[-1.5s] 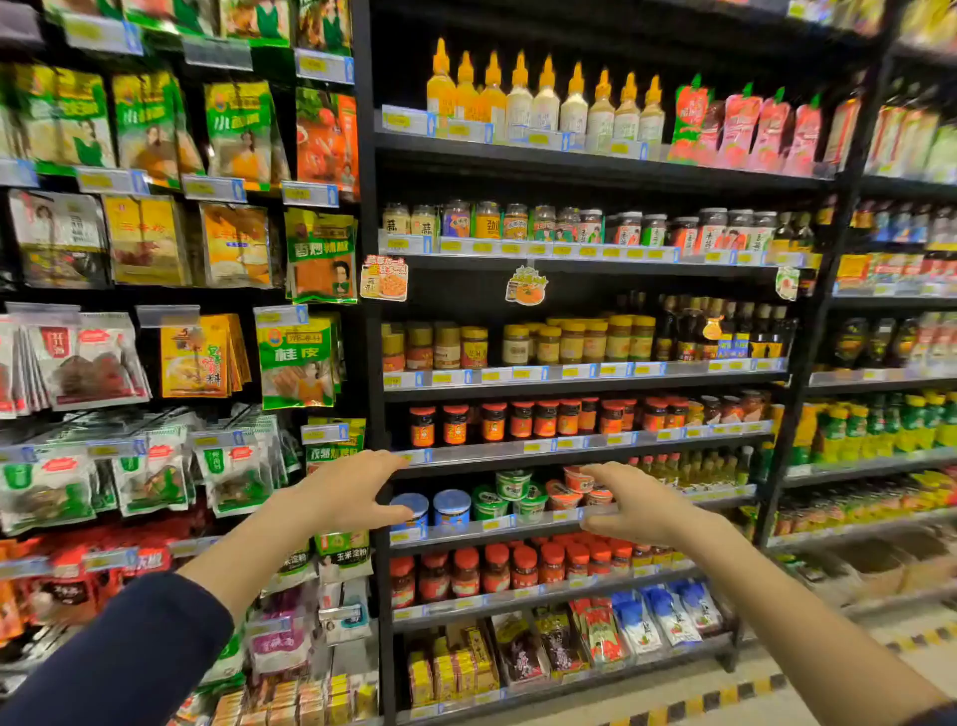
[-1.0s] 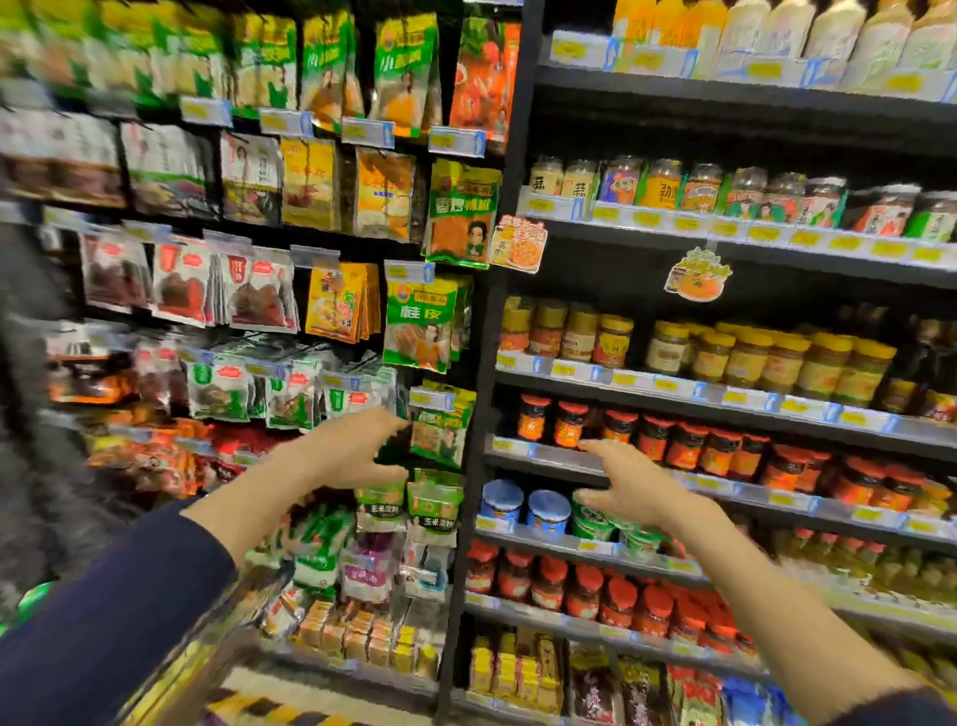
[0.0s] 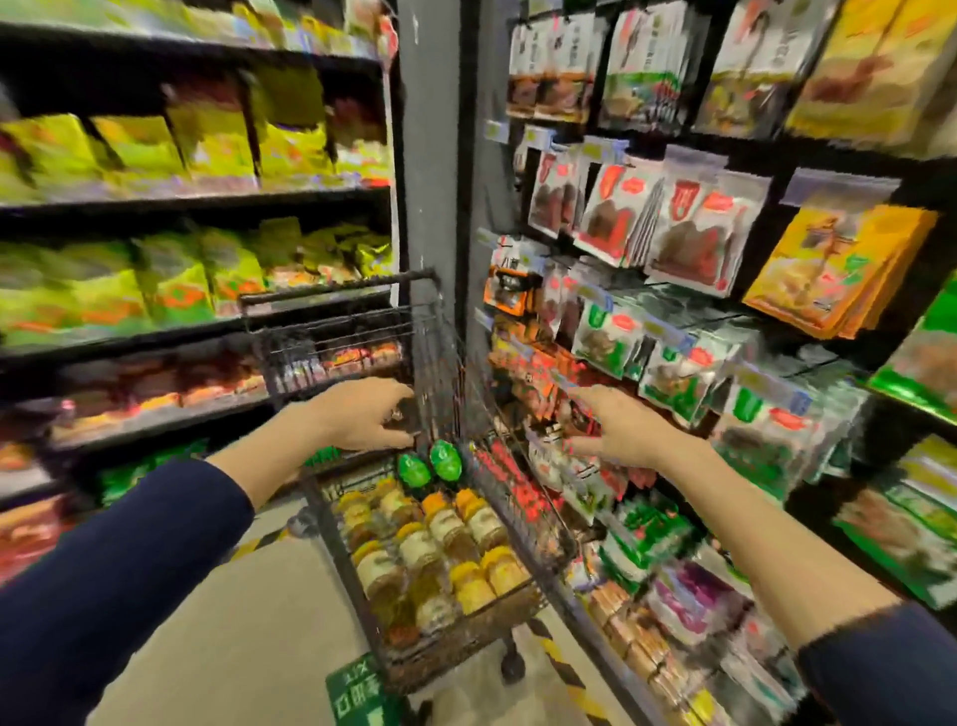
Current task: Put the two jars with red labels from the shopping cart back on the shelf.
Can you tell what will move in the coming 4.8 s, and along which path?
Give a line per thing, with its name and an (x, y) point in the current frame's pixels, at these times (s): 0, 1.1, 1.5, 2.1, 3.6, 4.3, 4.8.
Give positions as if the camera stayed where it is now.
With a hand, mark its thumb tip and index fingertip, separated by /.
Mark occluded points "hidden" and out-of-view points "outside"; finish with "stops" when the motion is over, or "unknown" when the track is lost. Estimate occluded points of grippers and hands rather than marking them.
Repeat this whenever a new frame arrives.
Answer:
gold-lidded jar with red label: (396, 617) (396, 617) (396, 617) (405, 636) (413, 581) (444, 386) (507, 281)
gold-lidded jar with cream label: (432, 602) (432, 602) (432, 602) (432, 602) (442, 561) (486, 373) (605, 292)
left hand: (420, 434)/(415, 384) (421, 564)/(402, 556) (419, 581)/(422, 589) (422, 638)/(384, 640) (436, 585)/(415, 570) (472, 391)/(416, 371) (529, 304)/(486, 257)
right hand: (564, 440)/(565, 383) (458, 513)/(440, 496) (458, 562)/(436, 551) (440, 599)/(438, 584) (443, 577)/(443, 555) (482, 401)/(493, 353) (582, 325)/(628, 274)

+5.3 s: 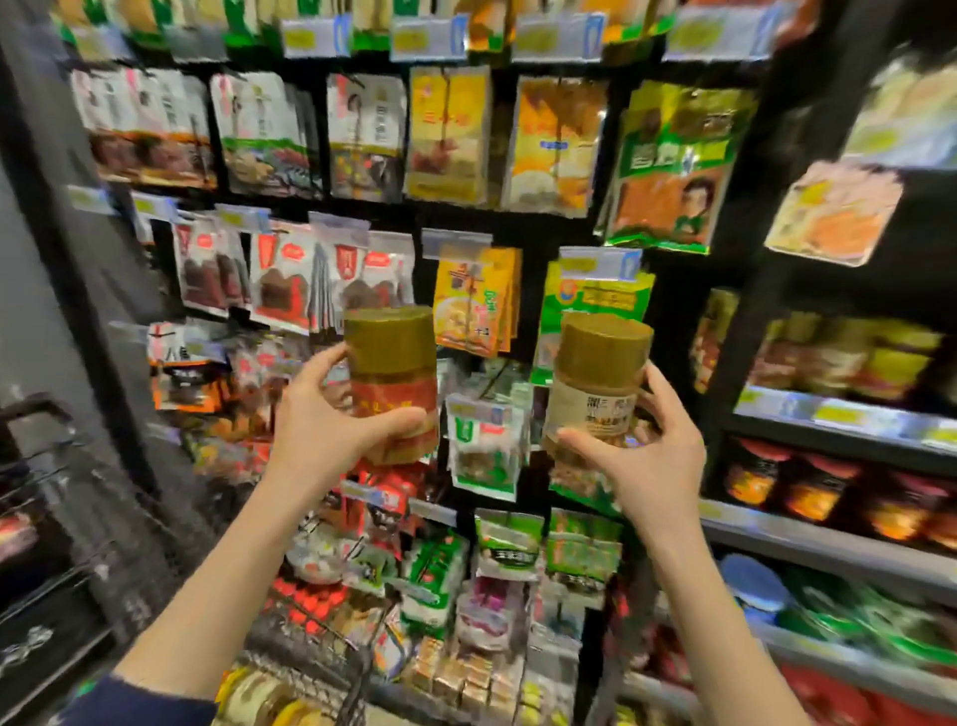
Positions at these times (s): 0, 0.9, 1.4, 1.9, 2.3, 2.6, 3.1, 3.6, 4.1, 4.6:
gold-lidded jar with red label: (393, 383) outside (875, 329) (840, 349) (824, 358) (816, 363) (871, 358) stops
gold-lidded jar with cream label: (595, 389) outside outside outside (926, 352) (923, 356) (945, 345) outside (897, 362) (873, 371)
left hand: (429, 414)/(369, 341) outside/(890, 350) (889, 362)/(816, 299) (872, 369)/(787, 329) (837, 385)/(786, 344) (832, 390)/(775, 346) (956, 318)/(909, 250) outside/(945, 293) (948, 345)/(882, 303) (910, 363)/(858, 317)
right hand: (560, 434)/(631, 357) outside outside (943, 380)/outside (900, 383)/(955, 328) (894, 386)/(946, 331) (909, 375)/outside (935, 375)/outside (928, 414)/(942, 388) (917, 441)/(920, 418)

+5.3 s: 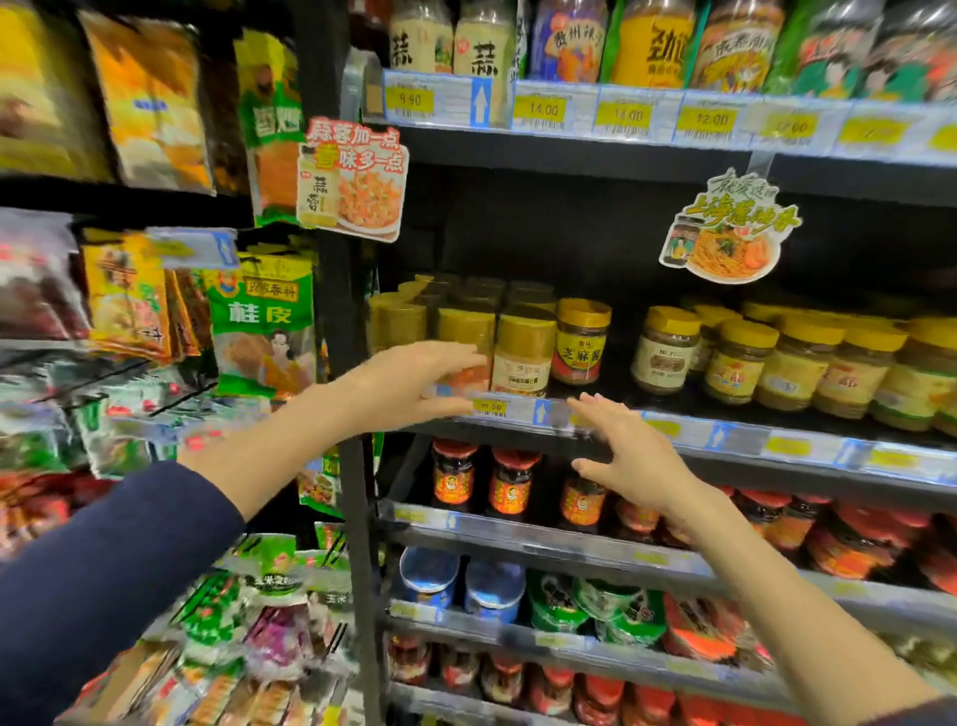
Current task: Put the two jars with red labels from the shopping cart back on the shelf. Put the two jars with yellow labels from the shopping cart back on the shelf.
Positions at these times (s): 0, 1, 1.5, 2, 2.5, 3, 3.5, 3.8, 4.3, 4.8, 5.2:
left hand: (474, 410)/(487, 353) outside unknown
right hand: (568, 460)/(565, 392) outside outside outside outside outside outside outside outside outside outside

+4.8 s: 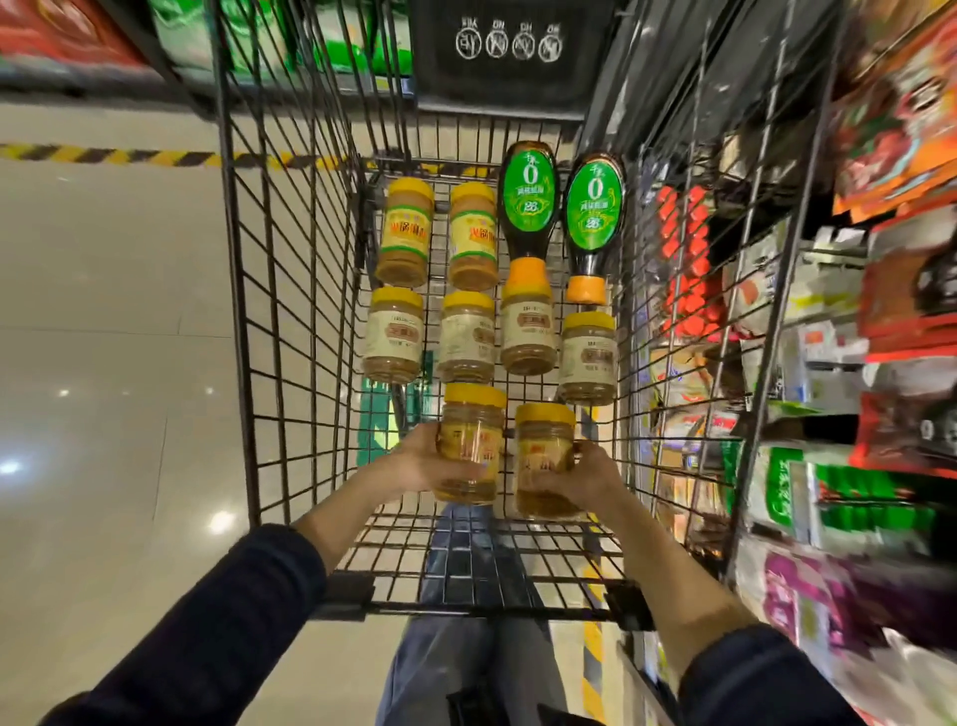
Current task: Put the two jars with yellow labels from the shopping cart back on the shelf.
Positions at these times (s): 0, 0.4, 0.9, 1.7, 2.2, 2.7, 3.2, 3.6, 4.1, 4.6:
yellow-lidded jar with yellow label: (470, 442) (450, 398) (526, 318) hidden hidden hidden hidden hidden hidden hidden
yellow-lidded jar with yellow label: (544, 458) (542, 416) (894, 319) hidden hidden hidden hidden hidden hidden hidden
left hand: (485, 478)/(480, 443) (463, 461)/(449, 396) (542, 529)/(512, 274) unknown
right hand: (520, 483)/(551, 457) (520, 475)/(540, 411) (856, 513)/outside unknown

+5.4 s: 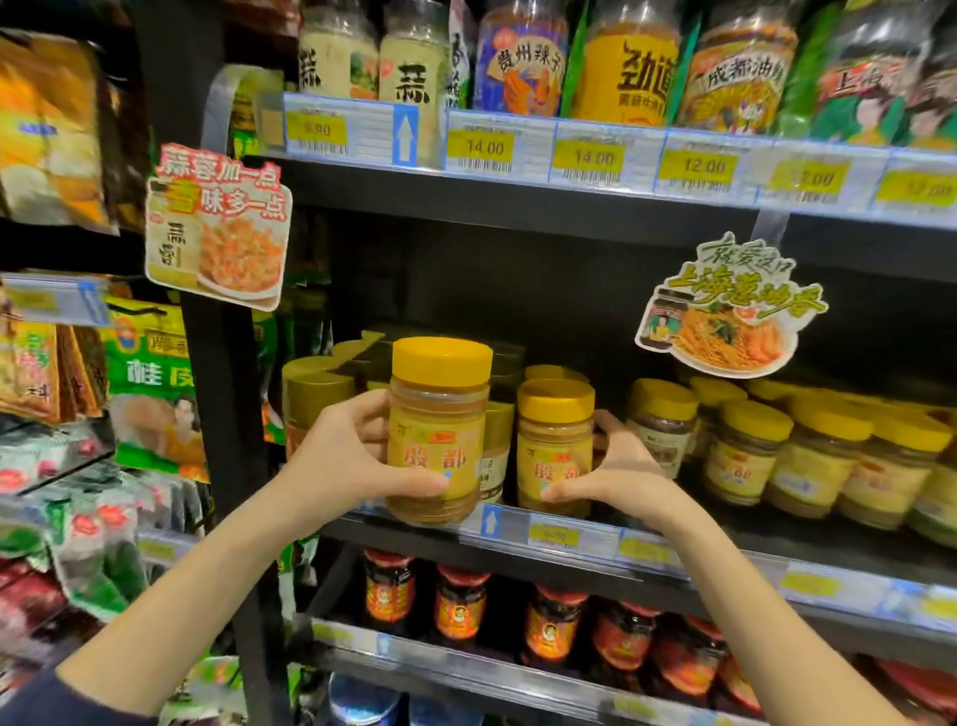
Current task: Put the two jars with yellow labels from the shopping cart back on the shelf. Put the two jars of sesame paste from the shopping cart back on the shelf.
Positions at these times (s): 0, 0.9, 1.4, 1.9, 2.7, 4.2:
yellow-lidded jar with yellow label: (437, 430) (526, 448) (652, 475) (678, 436) (652, 461) (654, 489)
left hand: (448, 493)/(437, 408) (534, 513)/(519, 422) (659, 541)/(630, 441) (622, 528)/(608, 452) (529, 575)/(532, 502) outside
right hand: (539, 491)/(568, 419) (573, 455)/(594, 395) (641, 468)/(648, 387) (667, 437)/(682, 357) (650, 475)/(659, 403) outside

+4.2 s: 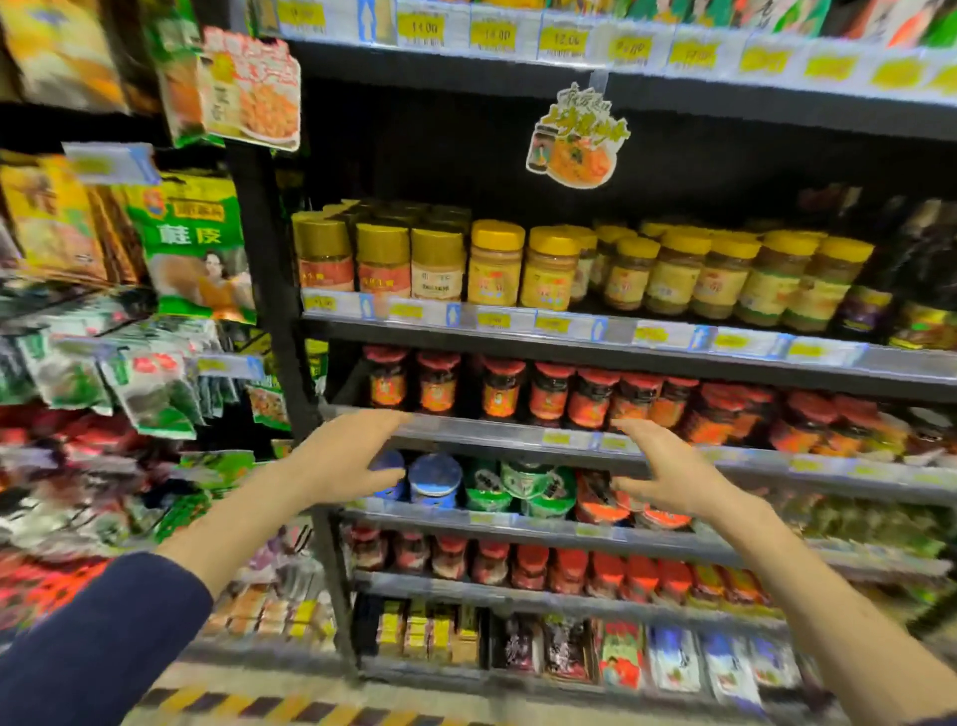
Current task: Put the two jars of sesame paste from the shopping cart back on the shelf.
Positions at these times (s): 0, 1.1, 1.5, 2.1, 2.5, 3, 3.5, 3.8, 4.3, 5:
left hand: (413, 466)/(416, 407) outside outside outside outside outside outside outside outside outside
right hand: (607, 478)/(611, 413) outside outside outside outside outside outside outside outside outside

